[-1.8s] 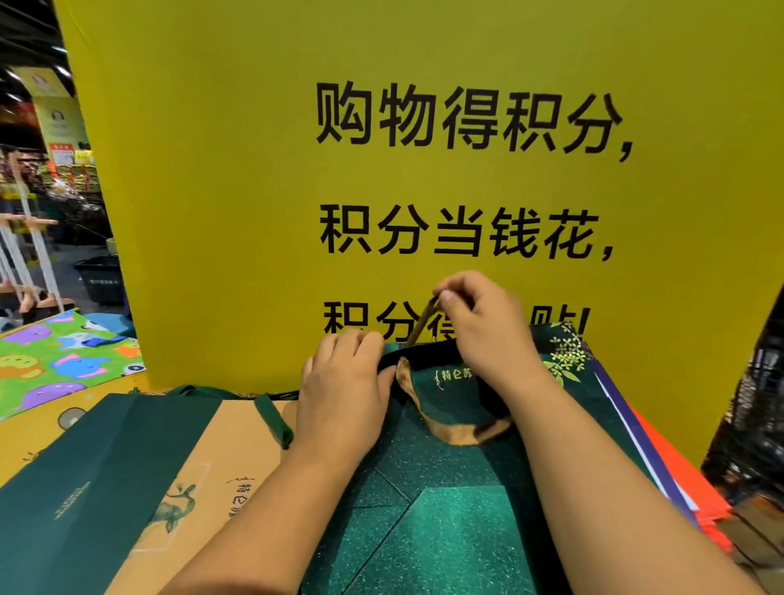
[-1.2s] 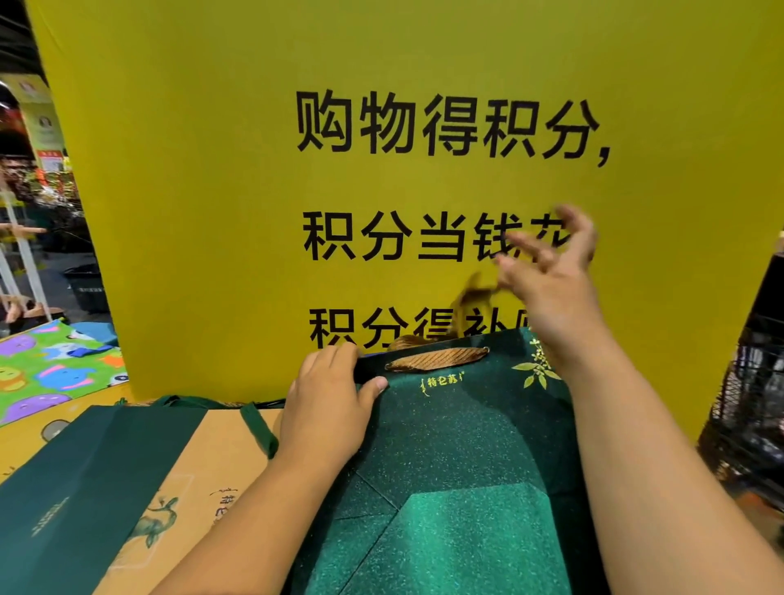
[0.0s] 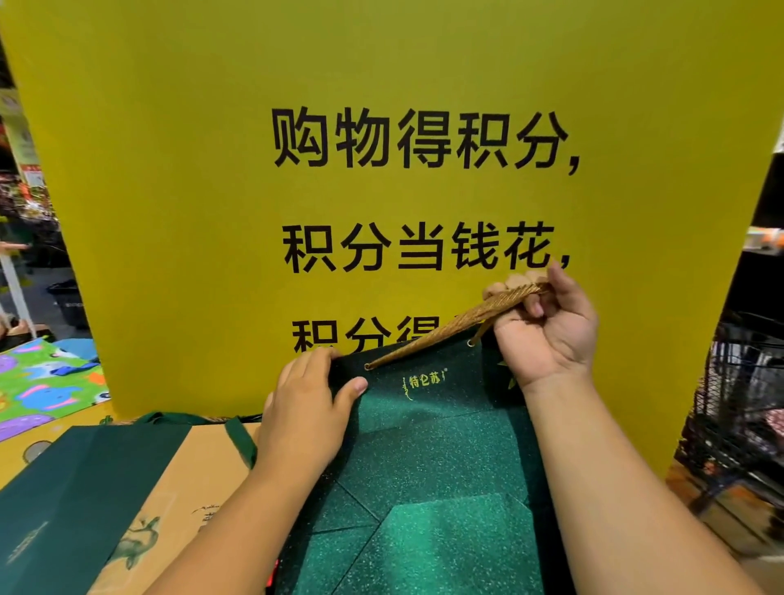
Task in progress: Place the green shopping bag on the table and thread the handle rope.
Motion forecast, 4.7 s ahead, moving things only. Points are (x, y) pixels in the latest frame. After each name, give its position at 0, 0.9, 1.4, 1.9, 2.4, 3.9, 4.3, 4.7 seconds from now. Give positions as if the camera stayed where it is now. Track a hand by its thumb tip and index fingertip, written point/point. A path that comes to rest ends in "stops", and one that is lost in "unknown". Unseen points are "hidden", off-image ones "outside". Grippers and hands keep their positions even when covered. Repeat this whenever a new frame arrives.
dark green speckled gift bag: (435, 491) (453, 463) (449, 475) (414, 367) stops
tan and green paper bag: (116, 515) (116, 515) (116, 515) (116, 515) (72, 594) (377, 502) (391, 526) (390, 532)
left hand: (363, 374)/(338, 352) (441, 438)/(388, 370) (423, 443)/(393, 384) (150, 521)/(153, 487) (22, 582)/outside (205, 393)/(200, 402) (267, 367)/(230, 348) (128, 268)/(165, 271)
right hand: (544, 266)/(556, 295) (467, 407)/(486, 365) (465, 408)/(485, 369) (270, 445)/(280, 434) outside/(104, 580) (463, 328)/(457, 287) (451, 390)/(451, 360) (451, 397)/(450, 367)

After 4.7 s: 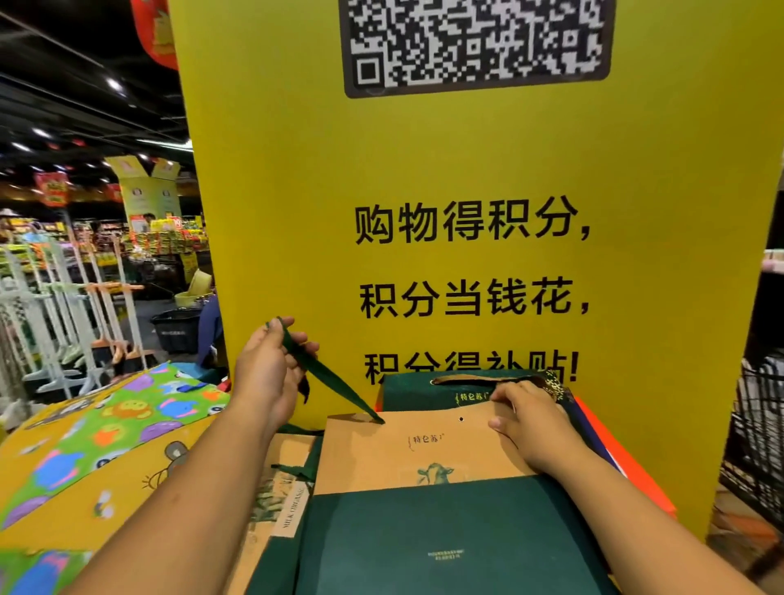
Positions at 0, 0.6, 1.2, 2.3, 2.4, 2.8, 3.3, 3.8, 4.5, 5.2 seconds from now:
tan and green paper bag: (441, 509) (441, 517) (465, 507) (472, 505) (470, 501) (458, 493) (443, 494) (448, 493) (445, 488) (453, 482)
left hand: (274, 321)/(295, 323) (132, 284)/(150, 279) (461, 419)/(463, 412) (466, 419)/(468, 415) (464, 423)/(470, 421) (469, 425)/(462, 417) (464, 426)/(451, 434) (466, 429)/(449, 418) (461, 429)/(444, 424) (466, 424)/(454, 410)
right hand: (489, 417)/(488, 393) (488, 420)/(491, 396) (490, 418)/(492, 395) (490, 422)/(493, 405) (489, 424)/(497, 411) (473, 392)/(499, 414) (473, 417)/(481, 421) (474, 415)/(457, 411) (452, 406)/(461, 414) (567, 316)/(554, 319)

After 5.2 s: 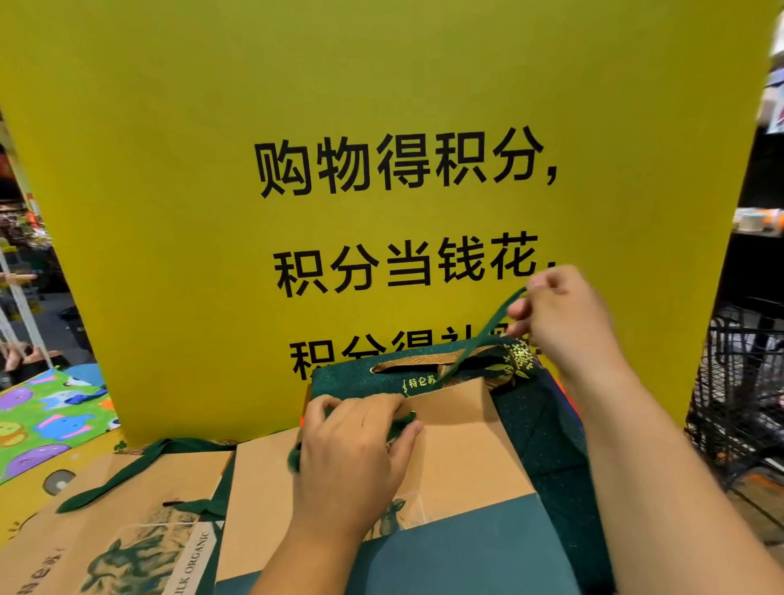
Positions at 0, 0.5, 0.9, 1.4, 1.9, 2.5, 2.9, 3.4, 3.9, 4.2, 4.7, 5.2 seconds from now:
tan and green paper bag: (398, 528) (397, 519) (393, 522) (395, 522) (396, 518) (393, 525) (389, 506) (406, 427) (101, 429) outside (412, 423) (477, 500)
left hand: (417, 425)/(403, 407) (415, 418)/(406, 408) (365, 393)/(371, 410) (222, 383)/(248, 409) (199, 365)/(221, 379) (301, 370)/(297, 339) (385, 398)/(389, 384) (408, 356)/(383, 256) (70, 181)/(93, 118) unknown
right hand: (537, 278)/(522, 283) (618, 265)/(620, 256) (454, 370)/(460, 365) (450, 406)/(452, 382) (454, 413)/(456, 394) (455, 413)/(459, 396) (445, 383)/(456, 368) (479, 243)/(459, 257) (178, 212)/(133, 162) (265, 268)/(297, 216) (539, 286)/(535, 274) (584, 372)/(580, 356)

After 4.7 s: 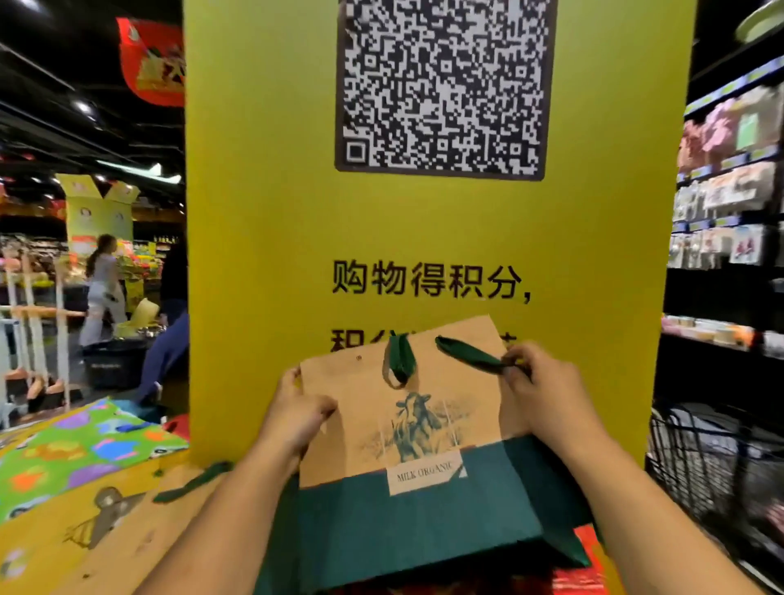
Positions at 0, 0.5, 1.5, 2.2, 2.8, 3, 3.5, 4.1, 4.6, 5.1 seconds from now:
tan and green paper bag: (423, 454) (462, 526) (445, 503) (443, 530) (443, 531) (447, 526) (449, 537) (449, 547) (443, 541) (445, 537)
left hand: (341, 409)/(316, 376) (430, 473)/(413, 445) (441, 494)/(410, 445) (433, 482)/(390, 436) (394, 435)/(393, 426) (393, 435)/(394, 425) (390, 438)/(389, 428) (390, 440)/(388, 430) (397, 442)/(388, 432) (411, 444)/(389, 438)
right hand: (507, 373)/(505, 366) (542, 437)/(541, 426) (468, 238)/(432, 215) (413, 433)/(401, 419) (415, 432)/(413, 430) (413, 437)/(409, 437) (408, 445)/(405, 444) (404, 450)/(400, 450) (404, 442)/(403, 429) (425, 417)/(407, 412)

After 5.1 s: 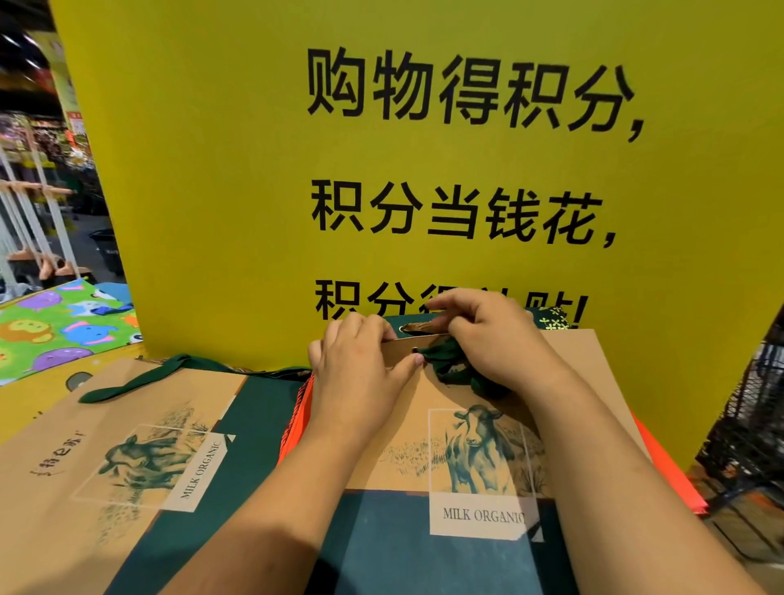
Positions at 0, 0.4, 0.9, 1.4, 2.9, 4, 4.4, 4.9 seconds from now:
tan and green paper bag: (466, 472) (463, 469) (467, 476) (468, 468) (469, 472) (465, 472) (470, 469) (478, 462)
left hand: (424, 348)/(393, 339) (413, 366)/(389, 370) (407, 357)/(393, 366) (404, 340)/(395, 341) (407, 343)/(398, 340) (402, 343)/(392, 335) (405, 344)/(392, 342) (394, 329)/(381, 331)
right hand: (448, 313)/(421, 305) (423, 323)/(417, 324) (413, 337)/(411, 336) (422, 320)/(414, 325) (464, 314)/(454, 292) (394, 400)/(435, 406) (508, 398)/(584, 427) (561, 352)/(548, 343)

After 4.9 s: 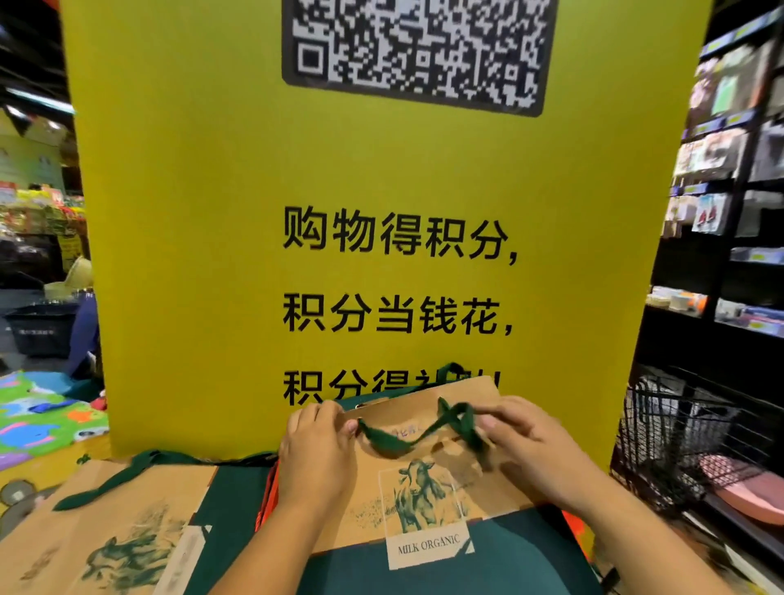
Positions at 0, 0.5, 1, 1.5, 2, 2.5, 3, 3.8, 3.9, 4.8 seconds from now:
tan and green paper bag: (423, 515) (427, 508) (422, 504) (420, 498) (418, 486) (421, 501) stops
tan and green paper bag: (129, 540) (129, 540) (129, 540) (129, 540) (129, 540) (129, 540) outside (81, 545) (30, 549) (331, 387)
left hand: (353, 411)/(342, 413) (372, 427)/(348, 408) (390, 463)/(360, 416) (389, 464)/(359, 415) (351, 452)/(339, 410) outside/(14, 576) outside outside outside (187, 290)/(165, 280)
right hand: (472, 423)/(466, 416) (455, 424)/(460, 407) (432, 440)/(447, 394) (432, 443)/(447, 398) (440, 404)/(444, 367) (144, 589)/(177, 558) outside/(124, 580) outside/(141, 476) (69, 555)/(154, 427) (456, 291)/(457, 288)

